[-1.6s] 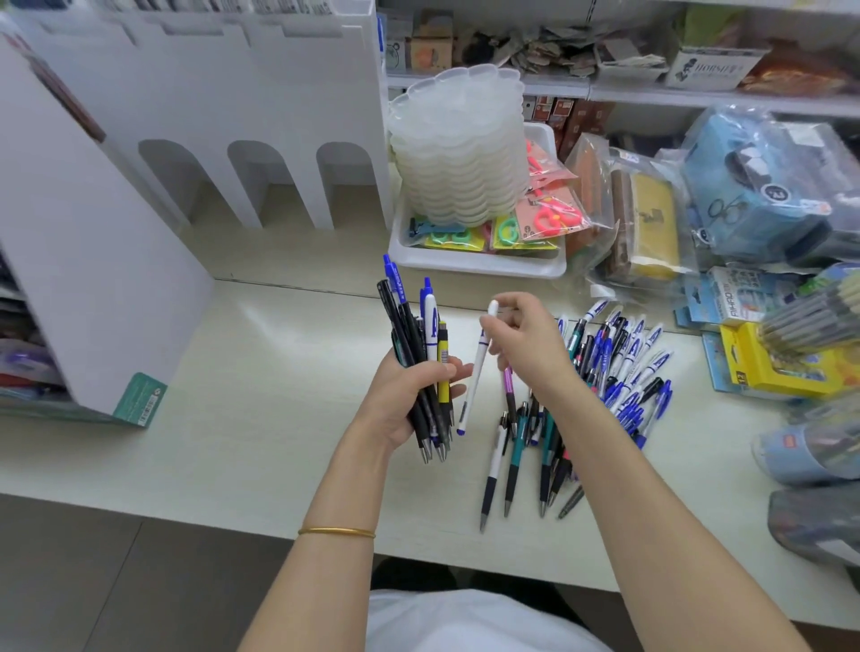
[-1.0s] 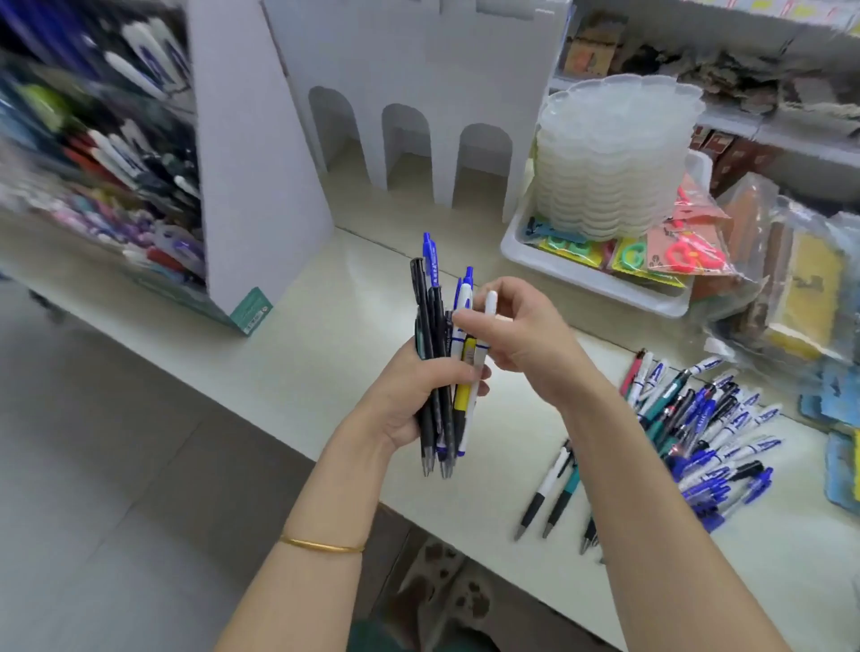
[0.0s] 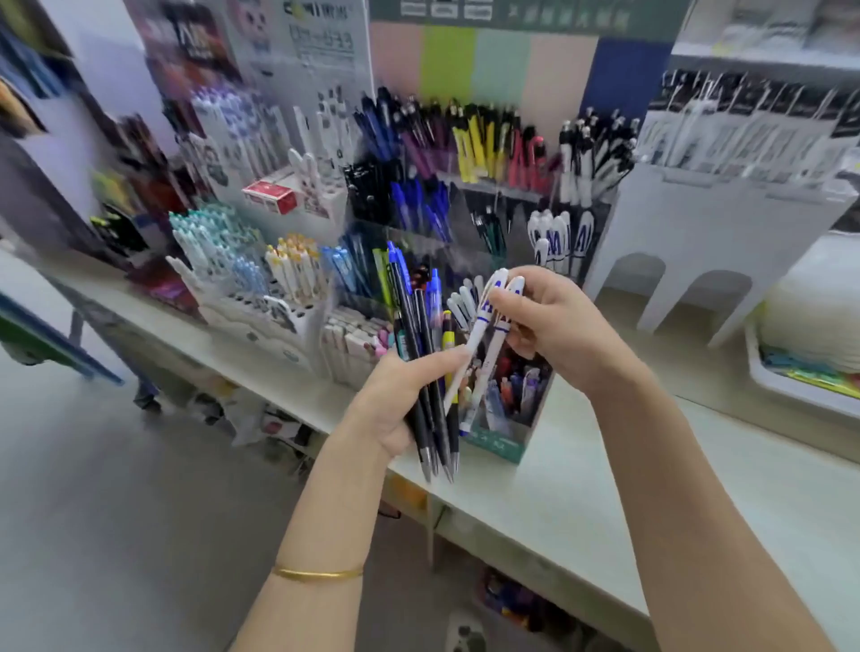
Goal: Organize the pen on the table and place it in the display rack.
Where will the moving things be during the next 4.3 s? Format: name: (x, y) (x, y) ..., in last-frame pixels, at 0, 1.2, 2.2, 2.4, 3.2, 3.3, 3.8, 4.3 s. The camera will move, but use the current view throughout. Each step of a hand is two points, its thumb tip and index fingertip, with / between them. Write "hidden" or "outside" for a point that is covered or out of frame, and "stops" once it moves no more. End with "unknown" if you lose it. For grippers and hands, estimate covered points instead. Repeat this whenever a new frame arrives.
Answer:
bunch of assorted pens: (425, 370) (431, 261) (388, 277) (392, 267) (384, 257) (375, 256) (375, 256) (370, 262)
white pens with blue clips: (484, 347) (550, 235) hidden hidden hidden hidden hidden hidden
blue translucent pens: (419, 302) (450, 211) (428, 221) (439, 206) (471, 189) (475, 189) (446, 199) (429, 212)
black pens: (410, 339) (427, 232) (407, 249) (411, 250) (397, 255) (387, 252) (385, 260) (370, 240)
yellow pen with black grip: (450, 383) (443, 288) hidden hidden hidden hidden hidden (389, 266)
left hand: (469, 355)/(471, 349) (453, 286)/(456, 289) (405, 303)/(407, 276) (404, 291)/(408, 261) (386, 276)/(390, 242) (380, 274)/(379, 239) (389, 275)/(376, 227) (397, 274)/(393, 253)
right hand: (487, 290)/(489, 298) (558, 236)/(576, 219) (422, 184)/(410, 196) (453, 168)/(439, 179) (494, 163)/(492, 175) (500, 161)/(500, 174) (444, 185)/(454, 186) (441, 218)/(470, 174)

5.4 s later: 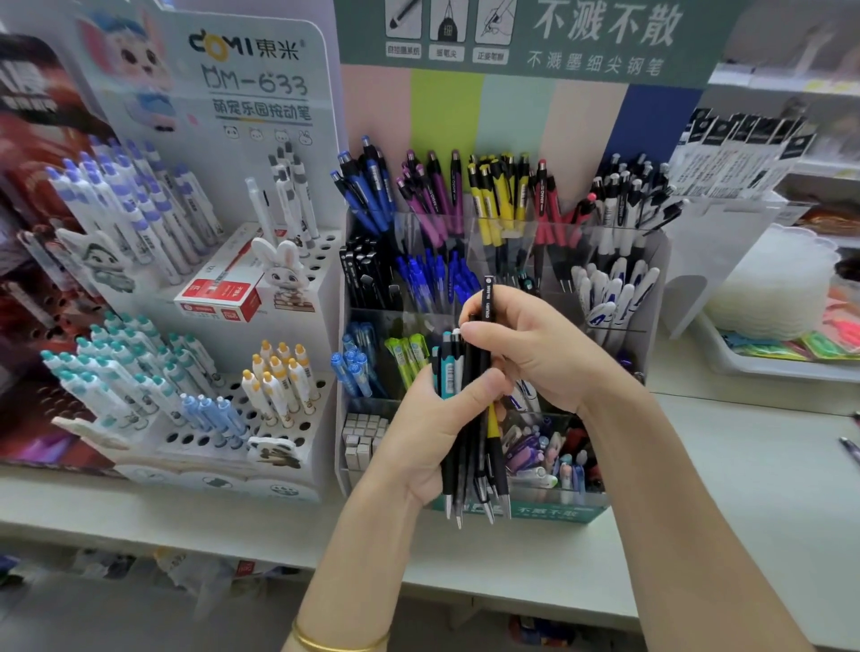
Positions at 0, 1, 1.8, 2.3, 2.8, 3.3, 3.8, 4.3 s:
bunch of assorted pens: (466, 417) (421, 367) (325, 368) (332, 375) (325, 375) (313, 366) (323, 366) (384, 386)
black pens: (484, 376) (533, 297) (411, 223) (379, 232) (376, 257) (347, 261) (347, 261) hidden
white pens with black grips: hidden hidden hidden hidden hidden (305, 347) (316, 354) (370, 381)
pink pens with black grips: hidden (431, 319) (314, 320) (321, 319) (315, 317) (306, 311) (329, 316) (397, 345)
yellow pen with black grip: (493, 428) hidden (345, 393) (351, 391) (343, 389) (331, 382) (339, 388) (395, 411)
left hand: (516, 375)/(499, 368) (455, 351)/(447, 328) (348, 339)/(334, 344) (354, 338)/(341, 341) (347, 336)/(334, 336) (334, 329)/(325, 326) (354, 334)/(351, 338) (424, 373)/(431, 347)
right hand: (459, 329)/(462, 327) (553, 243)/(553, 242) (429, 173)/(435, 175) (372, 207)/(382, 198) (369, 251)/(376, 231) (342, 289)/(405, 230) (347, 282)/(383, 229) (432, 302)/(414, 294)

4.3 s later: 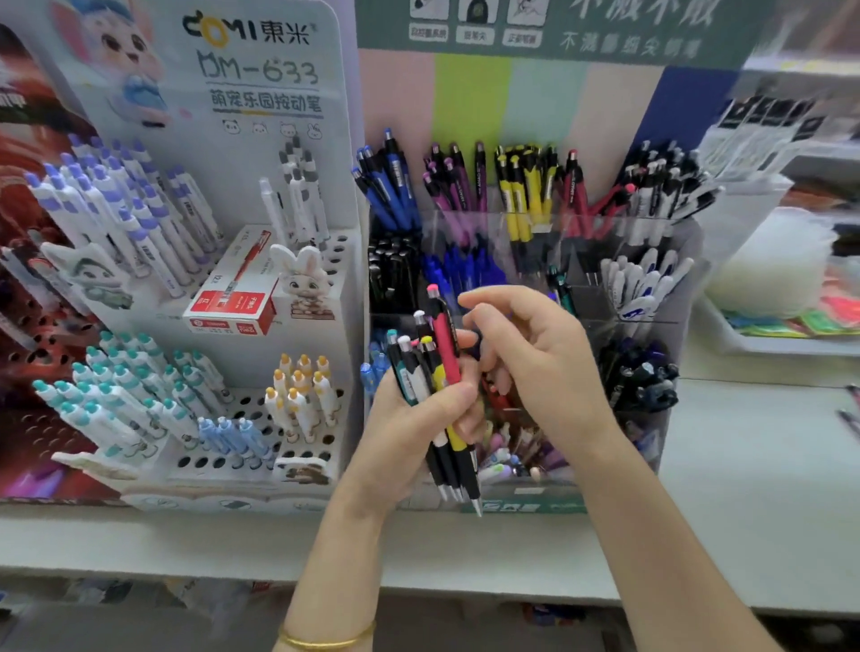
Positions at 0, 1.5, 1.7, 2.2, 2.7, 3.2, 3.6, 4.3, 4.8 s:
bunch of assorted pens: (438, 401) (547, 444) (557, 437) (563, 437) (563, 425) (595, 362) (628, 314) (624, 317) (632, 313)
white pens with black grips: (422, 397) (573, 432) (589, 426) (617, 416) (637, 367) (760, 213) (756, 160) (692, 159) (656, 177)
pink pens with black grips: (447, 356) hidden hidden hidden hidden (625, 316) (652, 276) (645, 272) (662, 256)
yellow pen with black grip: (453, 428) (554, 459) (566, 450) (574, 453) (577, 438) (598, 377) (631, 332) (629, 332) (637, 326)
left hand: (480, 385)/(485, 356) (611, 402)/(590, 402) (612, 401)/(592, 402) (620, 410)/(609, 398) (617, 399)/(607, 387) (636, 341)/(619, 337) (679, 291)/(659, 283) (662, 292)/(681, 288) (669, 283)/(706, 275)
right hand: (479, 308)/(459, 299) (570, 367)/(559, 357) (590, 358)/(583, 355) (615, 357)/(610, 346) (650, 317)/(648, 310) (832, 178)/(851, 173) (763, 131)/(779, 123) (708, 125)/(709, 113) (676, 194)/(668, 155)

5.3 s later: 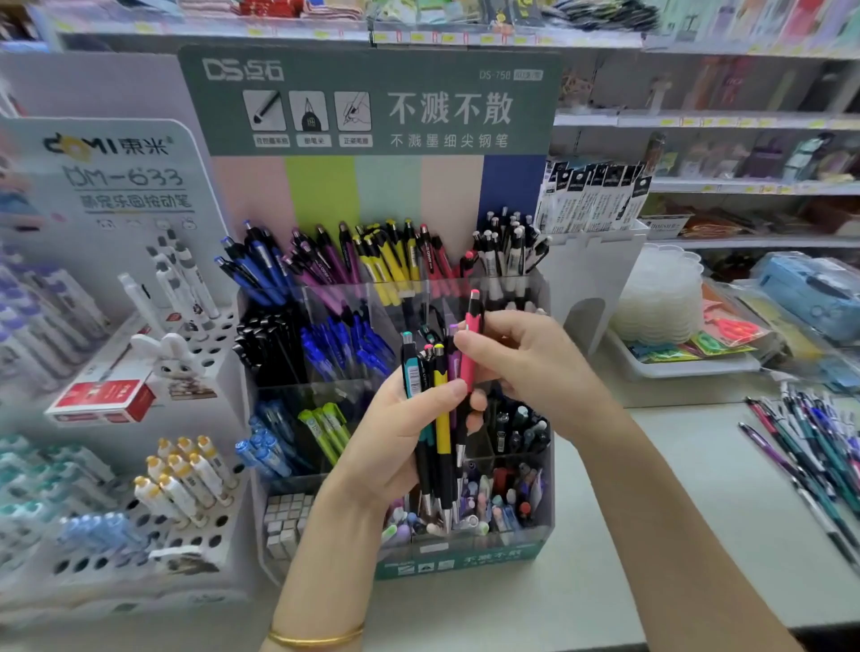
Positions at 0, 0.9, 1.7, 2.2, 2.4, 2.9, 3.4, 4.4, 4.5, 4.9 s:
bunch of assorted pens: (434, 417) (367, 501) (321, 510) (317, 483) (327, 432) (374, 375) (373, 352) (322, 359) (316, 360) (307, 349)
pink pens with black grips: (469, 356) (437, 413) (415, 423) (398, 379) (468, 282) (446, 242) (428, 245) (428, 245) hidden hidden
purple pen with black grip: (456, 374) (386, 471) (348, 472) (346, 435) (338, 397) (389, 355) (392, 338) (359, 317) (359, 315) (364, 305)
yellow pen with black grip: (442, 430) (376, 510) (330, 519) (331, 487) (341, 439) (386, 389) (382, 373) (338, 382) (336, 380) (338, 356)
left hand: (471, 385)/(485, 368) (403, 488)/(401, 438) (359, 498)/(368, 474) (360, 454)/(372, 442) (359, 402)/(372, 376) (405, 348)/(419, 320) (410, 323)/(420, 298) (369, 320)/(382, 321) (363, 322)/(377, 318) (355, 316)/(376, 311)
right hand: (455, 331)/(453, 350) (418, 381)/(419, 387) (367, 392)/(363, 398) (395, 340)/(394, 356) (473, 246)/(471, 262) (434, 220)/(456, 214) (446, 256)/(452, 239) (339, 297)/(344, 295) (346, 298)/(345, 295) (348, 284)/(350, 286)

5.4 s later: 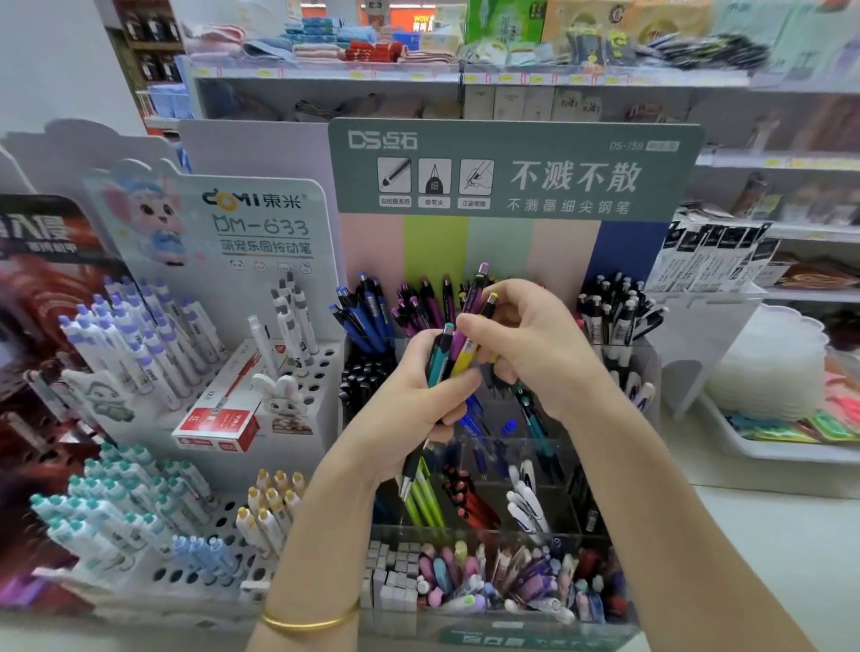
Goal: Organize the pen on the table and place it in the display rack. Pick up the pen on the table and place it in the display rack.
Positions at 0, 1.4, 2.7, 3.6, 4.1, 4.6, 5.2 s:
bunch of assorted pens: (426, 403) (392, 380) (458, 371) (539, 427) (539, 427) hidden hidden
purple pen with black grip: (466, 316) (437, 315) (437, 315) hidden hidden hidden hidden
left hand: (479, 370)/(477, 344) (426, 342)/(432, 331) (498, 380)/(504, 382) (502, 420)/(507, 390) outside outside outside
right hand: (457, 317)/(468, 313) (461, 316)/(442, 264) (470, 341)/(467, 345) (545, 400)/(557, 369) outside outside outside

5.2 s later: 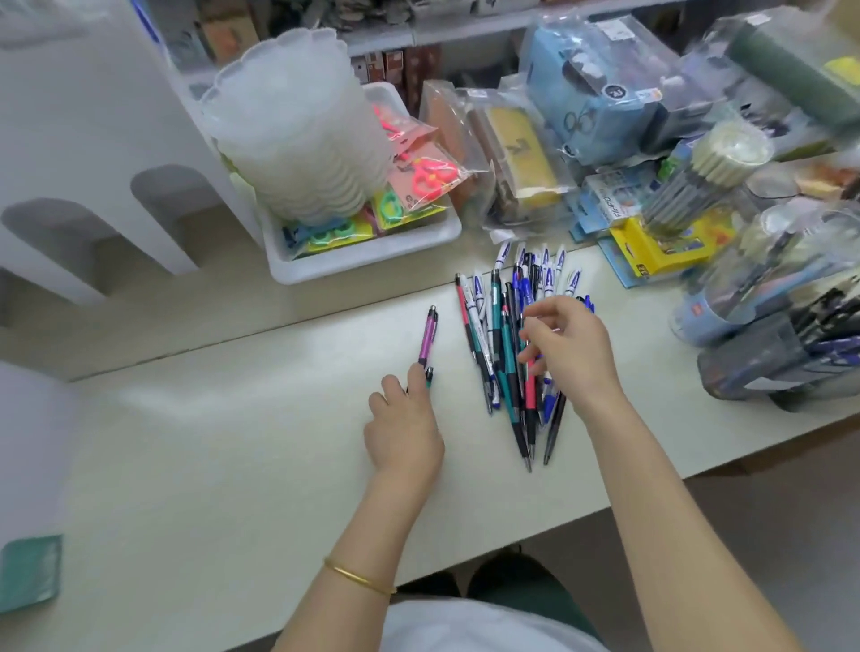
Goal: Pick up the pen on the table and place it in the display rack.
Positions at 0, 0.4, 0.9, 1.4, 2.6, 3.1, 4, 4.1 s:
purple pen with black grip: (427, 343) (435, 336) (426, 349) (451, 361) hidden hidden hidden hidden
teal pen with black grip: (425, 383) (415, 390) (379, 410) (367, 388) hidden hidden hidden hidden
handful of white and teal pens: hidden hidden hidden hidden (461, 315) (466, 310) (443, 335) (431, 338)
teal pen with black grip: (511, 383) (511, 383) (511, 383) (511, 383) (508, 412) (505, 424) (486, 442) (486, 442)
left hand: (409, 421)/(410, 365) (403, 406)/(393, 355) (381, 401)/(390, 387) (373, 377)/(383, 381) (475, 301)/(443, 299) (481, 294)/(442, 290) (452, 319)/(420, 303) (439, 322)/(408, 307)
right hand: (535, 323)/(527, 312) (511, 296)/(501, 289) (512, 277)/(501, 272) (514, 269)/(504, 263) (538, 274)/(531, 269) (542, 273)/(536, 268) (536, 283)/(529, 275) (533, 283)/(525, 276)

